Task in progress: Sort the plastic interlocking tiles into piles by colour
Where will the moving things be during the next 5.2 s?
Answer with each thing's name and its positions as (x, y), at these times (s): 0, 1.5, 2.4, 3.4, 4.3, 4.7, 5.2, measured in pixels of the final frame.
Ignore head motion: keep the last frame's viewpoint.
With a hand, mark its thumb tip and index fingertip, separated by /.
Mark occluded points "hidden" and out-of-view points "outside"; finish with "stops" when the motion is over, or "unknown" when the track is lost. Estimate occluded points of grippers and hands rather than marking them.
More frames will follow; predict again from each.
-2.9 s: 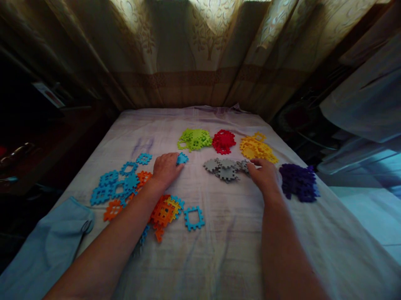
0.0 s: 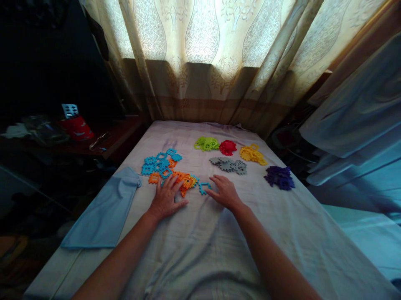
blue square frame tile: (205, 188) (199, 162) (199, 162) (199, 162) (199, 162) (199, 162) hidden
blue square frame tile: (169, 186) (169, 186) (169, 185) (196, 156) (201, 158) (201, 158) hidden
blue lattice tile: (194, 180) (194, 180) (194, 180) (194, 180) (194, 172) (193, 173) (201, 157)
left hand: (184, 198)/(182, 181) (162, 167)/(165, 169) (170, 185)/(168, 182) (194, 155)/(194, 154) (191, 176)/(187, 179) (192, 182)/(190, 172) (200, 165)/(198, 156)
right hand: (207, 187)/(208, 177) (199, 167)/(200, 163) (215, 164)/(212, 164) stops

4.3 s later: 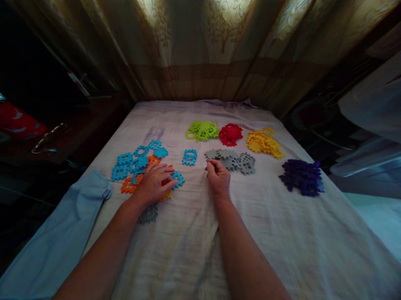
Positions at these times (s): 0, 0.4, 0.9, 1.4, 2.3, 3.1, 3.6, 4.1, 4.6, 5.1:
solid blue tile: (161, 152) (161, 152) (161, 152) (161, 151) (186, 155) (186, 153) hidden hidden hidden hidden
blue lattice tile: (178, 179) (176, 180) (189, 156) (192, 158) (192, 158) (192, 158) hidden hidden hidden hidden
blue window tile: (155, 145) (155, 145) (155, 145) (155, 145) (155, 145) (164, 143) (190, 148) (191, 150) hidden hidden
blue square frame tile: (142, 151) (142, 151) (142, 151) (142, 151) (142, 151) (142, 151) (142, 151) (143, 149) (145, 144) (179, 151)
left hand: (176, 182)/(171, 185) (178, 188)/(177, 174) (191, 164)/(188, 151) (163, 158)/(159, 153) (187, 154)/(185, 153) (165, 146)/(164, 142) (188, 148)/(190, 146) (151, 149)/(144, 144) (150, 147)/(145, 139) (183, 156)/(181, 144)

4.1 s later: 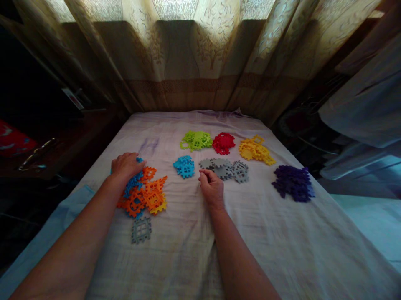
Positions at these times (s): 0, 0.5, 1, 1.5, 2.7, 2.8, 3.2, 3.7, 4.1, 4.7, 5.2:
blue square frame tile: (138, 161) (139, 155) (174, 161) (174, 166) hidden hidden hidden hidden hidden hidden hidden
blue lattice tile: hidden hidden (133, 175) hidden (176, 164) (182, 163) (187, 164) (184, 162) hidden hidden hidden
solid blue tile: hidden hidden hidden hidden (134, 176) (134, 176) (134, 176) (137, 174) (139, 172) (179, 169) (179, 172)
blue lattice tile: hidden hidden hidden hidden (118, 172) (118, 172) (118, 172) (118, 172) (118, 172) (118, 172) (129, 170)
left hand: (145, 161)/(139, 156) (145, 159)/(140, 150) (178, 166)/(176, 154) (156, 168)/(154, 158) (178, 170)/(179, 156) (184, 170)/(185, 156) (188, 172)/(190, 160) (144, 175)/(140, 163) (144, 173)/(142, 163) (183, 175)/(181, 160) (147, 171)/(142, 161)

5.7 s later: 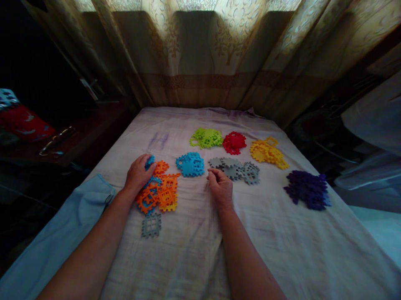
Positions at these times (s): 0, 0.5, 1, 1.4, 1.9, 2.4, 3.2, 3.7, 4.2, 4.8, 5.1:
blue lattice tile: (150, 161) (151, 158) (188, 155) (191, 156) (193, 155) (193, 155) hidden hidden hidden hidden hidden
blue lattice tile: (124, 176) (124, 176) (124, 176) (124, 176) (143, 169) (141, 170) (188, 155) (189, 159) hidden hidden hidden
blue window tile: hidden hidden (145, 168) (145, 168) (145, 168) (145, 168) (145, 168) (145, 168) (144, 167) (153, 163) (186, 166)
left hand: (153, 163)/(150, 155) (156, 160)/(149, 152) (191, 160)/(188, 146) (191, 162)/(188, 150) (149, 172)/(143, 161) (144, 174)/(141, 163) (190, 158)/(188, 145) (142, 159)/(141, 156) (149, 168)/(143, 160) (159, 164)/(155, 154) (189, 170)/(189, 156)

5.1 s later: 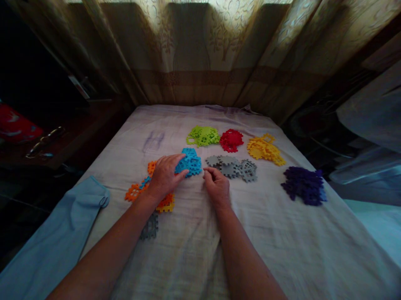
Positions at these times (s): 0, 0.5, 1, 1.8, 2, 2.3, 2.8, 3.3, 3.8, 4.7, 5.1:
blue square frame tile: hidden hidden (151, 182) (152, 167) (171, 163) (183, 157) hidden hidden hidden hidden hidden
solid blue tile: hidden hidden hidden (144, 206) (144, 206) (144, 206) (144, 206) (144, 206) (144, 202) (145, 189) (148, 181)
orange square frame tile: hidden hidden (145, 202) (145, 202) (145, 202) (145, 202) (145, 202) (151, 192) (151, 192) hidden hidden
left hand: (186, 170)/(185, 155) (170, 162)/(170, 156) (150, 181)/(151, 175) (150, 166)/(150, 164) (167, 161)/(166, 159) (183, 155)/(183, 151) (158, 187)/(158, 175) (147, 173)/(147, 167) (148, 208)/(149, 190) (149, 194)/(149, 181) (152, 184)/(152, 179)

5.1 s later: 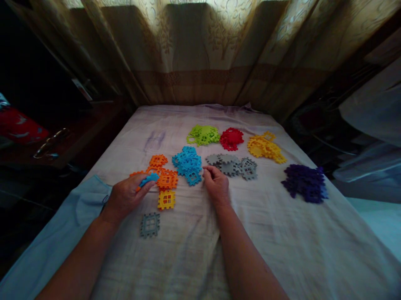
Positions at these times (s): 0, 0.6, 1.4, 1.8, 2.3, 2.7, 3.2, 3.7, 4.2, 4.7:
solid blue tile: (149, 179) (183, 161) hidden hidden hidden hidden hidden hidden hidden hidden
grey window tile: (150, 224) (150, 224) (151, 218) (160, 217) (240, 181) (248, 167) hidden hidden hidden hidden
yellow window tile: (166, 200) (166, 200) (166, 200) (166, 200) (166, 200) (166, 200) (167, 198) (173, 205) (227, 166) (263, 154)
left hand: (153, 182)/(153, 177) (173, 171)/(175, 161) (157, 225)/(154, 203) (166, 226)/(161, 204) (163, 201)/(159, 186) (167, 205)/(160, 188) (167, 206)/(164, 188) (171, 211)/(168, 192) (168, 208)/(169, 189) (163, 202)/(164, 187)
right hand: (206, 170)/(201, 169) (205, 170)/(201, 168) (209, 195)/(203, 192) (194, 207)/(191, 201) (234, 179)/(234, 175) (259, 170)/(263, 164) (240, 175)/(234, 171) (185, 201)/(182, 196) (232, 166)/(231, 168) (262, 162)/(259, 160)

